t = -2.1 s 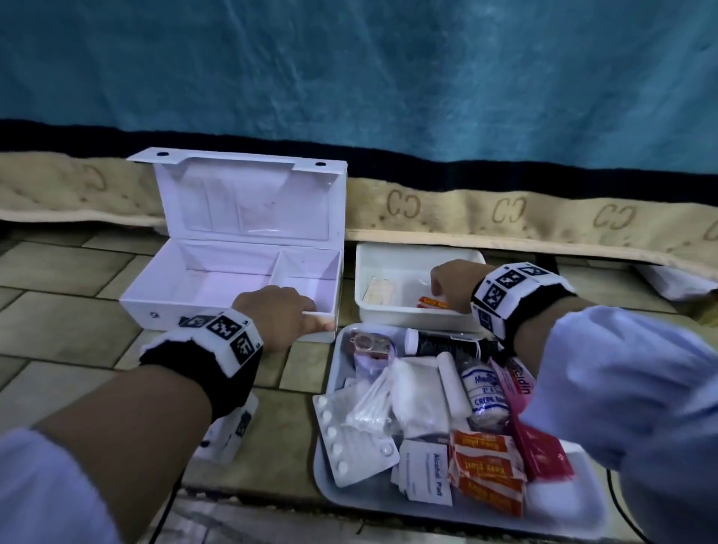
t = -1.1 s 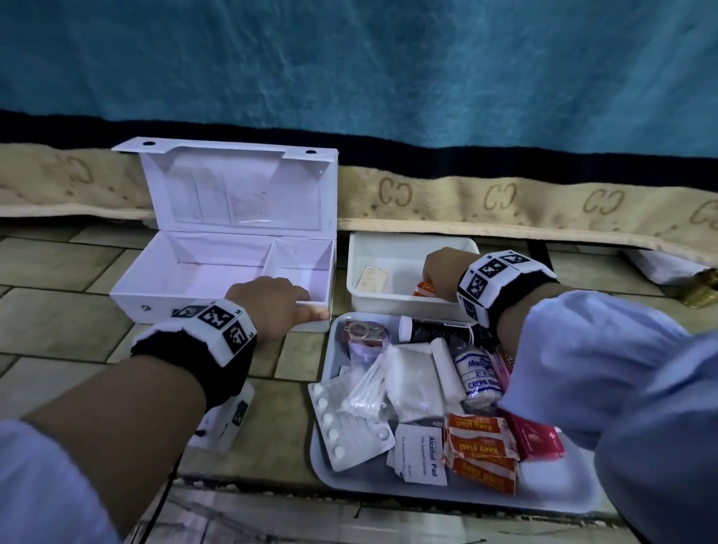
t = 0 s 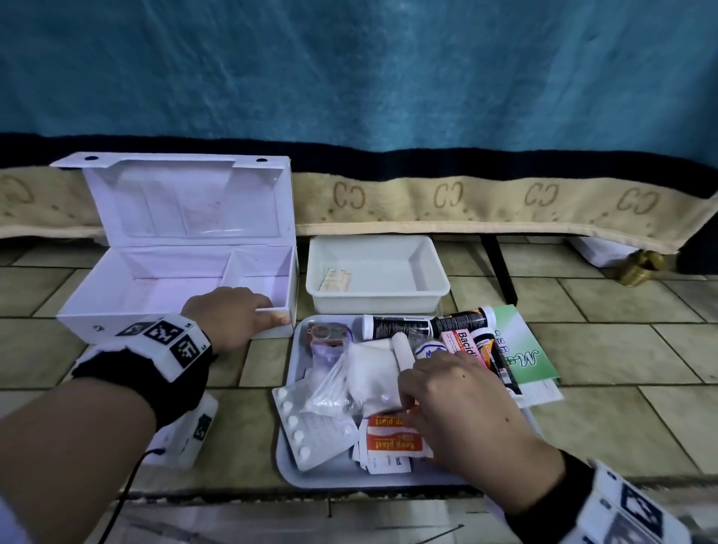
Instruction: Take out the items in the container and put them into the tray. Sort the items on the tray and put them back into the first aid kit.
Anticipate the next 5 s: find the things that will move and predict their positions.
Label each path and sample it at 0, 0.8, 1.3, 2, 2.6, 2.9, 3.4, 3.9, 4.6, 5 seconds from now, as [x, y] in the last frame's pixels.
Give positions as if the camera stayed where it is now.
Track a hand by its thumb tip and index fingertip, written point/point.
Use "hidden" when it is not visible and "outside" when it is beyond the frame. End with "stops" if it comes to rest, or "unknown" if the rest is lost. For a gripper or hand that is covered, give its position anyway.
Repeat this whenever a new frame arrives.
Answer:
small beige plaster: [334, 280] [336, 285] [344, 276] [436, 390] [419, 418] hidden hidden hidden hidden hidden
black and orange tablet tube: [495, 358] [495, 358] [495, 358] [495, 358] [495, 358] [495, 358] [511, 354] [569, 369] [426, 254] [146, 240]
black and orange tablet tube: [463, 322] [463, 322] [463, 322] [463, 322] [463, 322] [463, 322] [463, 322] [485, 320] [281, 192] [138, 293]
left hand: [290, 312]/[265, 331] [292, 315]/[268, 320] [293, 315]/[270, 318] [291, 313]/[257, 331] [292, 310]/[270, 323] [288, 301]/[275, 276] [488, 300]/[483, 289] [494, 327]/[492, 307] [287, 160]/[289, 138] [105, 289]/[97, 267]
right hand: [432, 468]/[430, 436] [345, 280]/[320, 281] [344, 283]/[347, 276] [428, 402]/[443, 396] [416, 428]/[416, 433] [509, 372]/[510, 368] [502, 380]/[524, 391] [564, 385]/[561, 398] [401, 298]/[411, 250] [140, 270]/[181, 228]

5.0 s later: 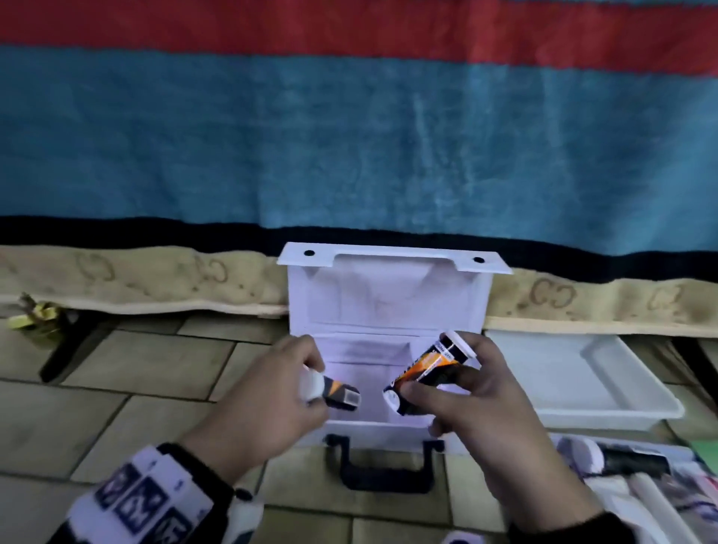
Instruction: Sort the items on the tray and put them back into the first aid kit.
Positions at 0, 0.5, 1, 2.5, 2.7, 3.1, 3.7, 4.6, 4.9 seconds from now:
black and orange tablet tube: [429, 371] [338, 375] [325, 398] hidden hidden hidden hidden [321, 399] [321, 399]
black and orange tablet tube: [331, 390] [324, 415] [322, 417] hidden [321, 409] stops
black tablet tube with white cap: [619, 459] [619, 459] [619, 459] [619, 459] [619, 459] [619, 459] [624, 458] [385, 337] [315, 385]
pink Bacidin box: outside outside outside outside outside outside outside [612, 399] [378, 358]
left hand: [323, 396]/[324, 375] [300, 412]/[303, 421] [325, 428]/[319, 387] [374, 384]/[375, 351] [476, 392]/[475, 369] [613, 431]/[618, 421] [607, 446]/[598, 447] [378, 353]/[384, 332] [299, 387]/[303, 371]
right hand: [398, 396]/[431, 344] [329, 375]/[346, 358] [333, 393]/[325, 379] [435, 367]/[414, 359] [613, 421]/[595, 411] outside outside [642, 464]/[645, 429] [393, 385]/[388, 345]

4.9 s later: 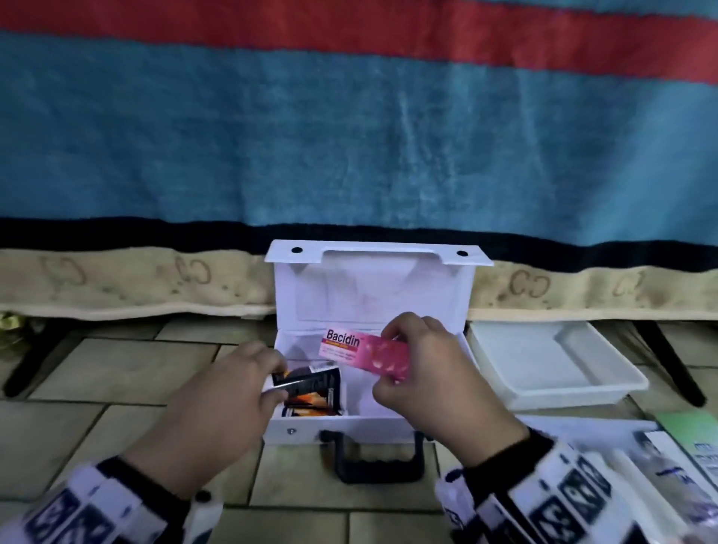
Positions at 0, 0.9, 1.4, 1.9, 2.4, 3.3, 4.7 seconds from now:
black tablet tube with white cap: [305, 382] [321, 402] [320, 394] [323, 401] stops
pink Bacidin box: [368, 352] [320, 369] [324, 371] [333, 368] stops
purple tape roll: [538, 465] [538, 465] [538, 465] [538, 465] [538, 465] hidden [375, 390]
small clear tape dispenser: [534, 444] [534, 444] [534, 444] [534, 444] [534, 444] [552, 445] [308, 369]
left hand: [291, 384]/[293, 369] [284, 466]/[283, 425] [298, 459]/[290, 421] [319, 387]/[316, 365] [469, 419]/[461, 405] [506, 437]/[523, 444] [311, 363]/[307, 350]
right hand: [385, 378]/[379, 338] [360, 378]/[321, 357] [361, 382]/[323, 357] [364, 366]/[328, 335] [591, 374]/[577, 364] [549, 435]/[571, 441] [377, 370]/[402, 357]

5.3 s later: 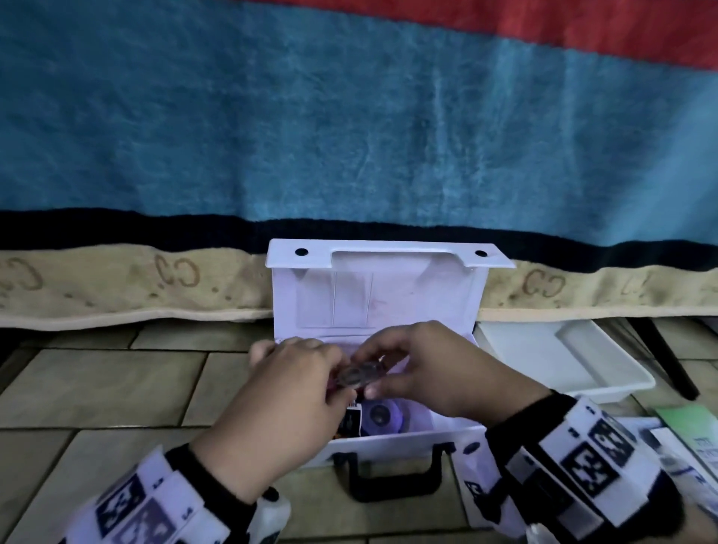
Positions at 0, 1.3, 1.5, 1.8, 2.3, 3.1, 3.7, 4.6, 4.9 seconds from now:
pink Bacidin box: [347, 381] [347, 381] [347, 381] [347, 381] [347, 381] [385, 372] [372, 382] [332, 377] [332, 377]
small clear tape dispenser: [358, 375] hidden hidden [390, 414] stops
white gauze packet: outside outside outside outside [638, 534] outside stops
clear bag of cotton swabs: [647, 477] [647, 477] [647, 477] [647, 477] [647, 477] [647, 477] [647, 477] [647, 477] [631, 458]
left hand: [363, 370]/[352, 357] [445, 398]/[427, 384] [557, 476]/[531, 435] outside/[675, 508] [636, 538]/[617, 434] [389, 367]/[381, 358] [356, 385]/[379, 364] [557, 390]/[536, 356] [695, 526]/[655, 450]
right hand: [362, 395]/[351, 364] [579, 315]/[572, 285] [666, 428]/[664, 394] outside/[644, 502] outside/[619, 457] [637, 538]/[610, 479] [621, 518]/[594, 459] outside outside

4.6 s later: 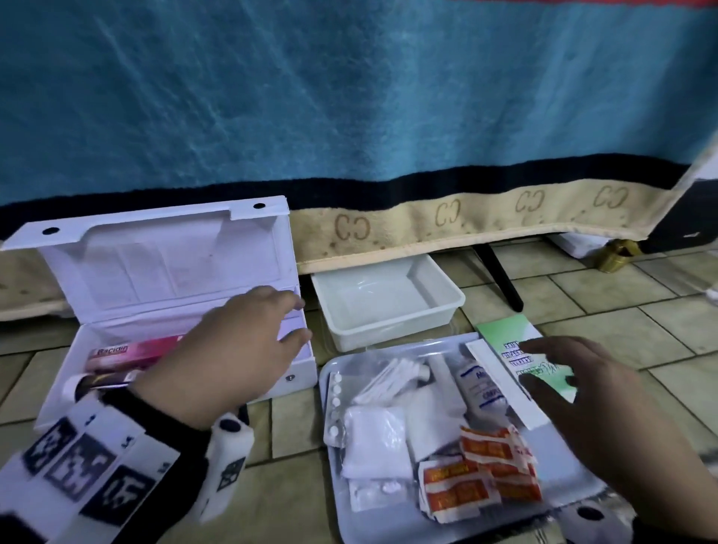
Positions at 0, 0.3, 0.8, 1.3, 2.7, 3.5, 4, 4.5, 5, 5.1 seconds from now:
white blister pack of round pills: [337, 409] [337, 409] [337, 409] [364, 420] [270, 391] [121, 323] [110, 332] [107, 335] [122, 335] [123, 336]
silver blister pack of oval pills: [379, 494] [379, 494] [379, 494] [366, 474] [385, 405] [115, 317] [127, 318] [116, 323] [115, 322] [125, 323]
white gauze packet: [376, 443] [376, 443] [383, 378] [369, 369] [380, 368] stops
clear bag of cotton swabs: [387, 382] [390, 370] [395, 352] [388, 341] hidden hidden hidden hidden hidden hidden
left hand: [310, 320]/[310, 294] [435, 414]/[427, 358] [376, 389]/[399, 327] [370, 383]/[370, 327] [250, 366]/[246, 378] [97, 307]/[83, 313] [87, 309]/[74, 313] [90, 309]/[90, 312] [91, 321]/[111, 322] [89, 320]/[110, 320]
right hand: [521, 384]/[513, 351] [551, 408]/[543, 378] [525, 402]/[518, 370] [384, 507]/[385, 502] [381, 414]/[380, 396] [140, 311]/[129, 317] [141, 312]/[155, 313] [149, 302]/[130, 318] [153, 304]/[128, 316] [153, 308]/[147, 308]

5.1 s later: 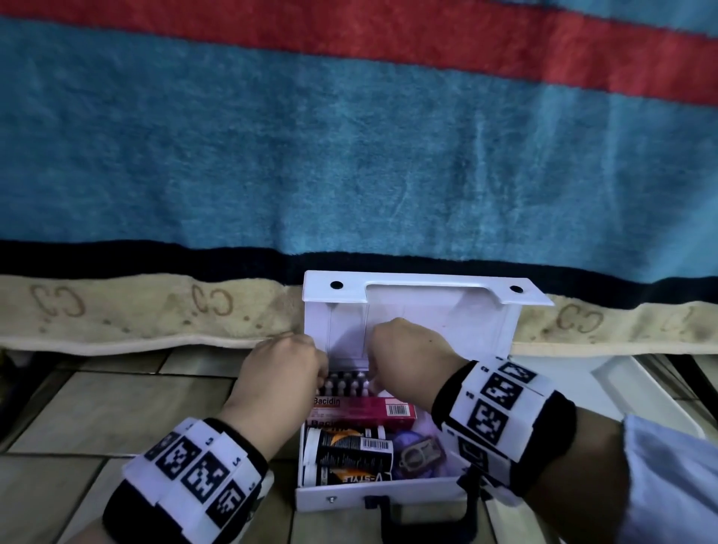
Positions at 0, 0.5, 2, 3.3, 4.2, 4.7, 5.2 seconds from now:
wrapped crepe bandage roll: outside outside outside [492, 460] [502, 459] stops
white gauze packet: [622, 496] [622, 496] [622, 496] hidden [642, 493] [491, 395] [471, 413]
left hand: [317, 368]/[330, 370] [326, 370]/[332, 368] [446, 492]/[472, 503] [448, 468]/[454, 477] [457, 466]/[466, 479] [449, 463]/[451, 464] [443, 458]/[450, 456]
right hand: [381, 370]/[373, 368] [398, 367]/[402, 349] outside [516, 446]/[474, 446] [638, 468]/[649, 454] [519, 389]/[525, 390] [501, 411]/[482, 399]

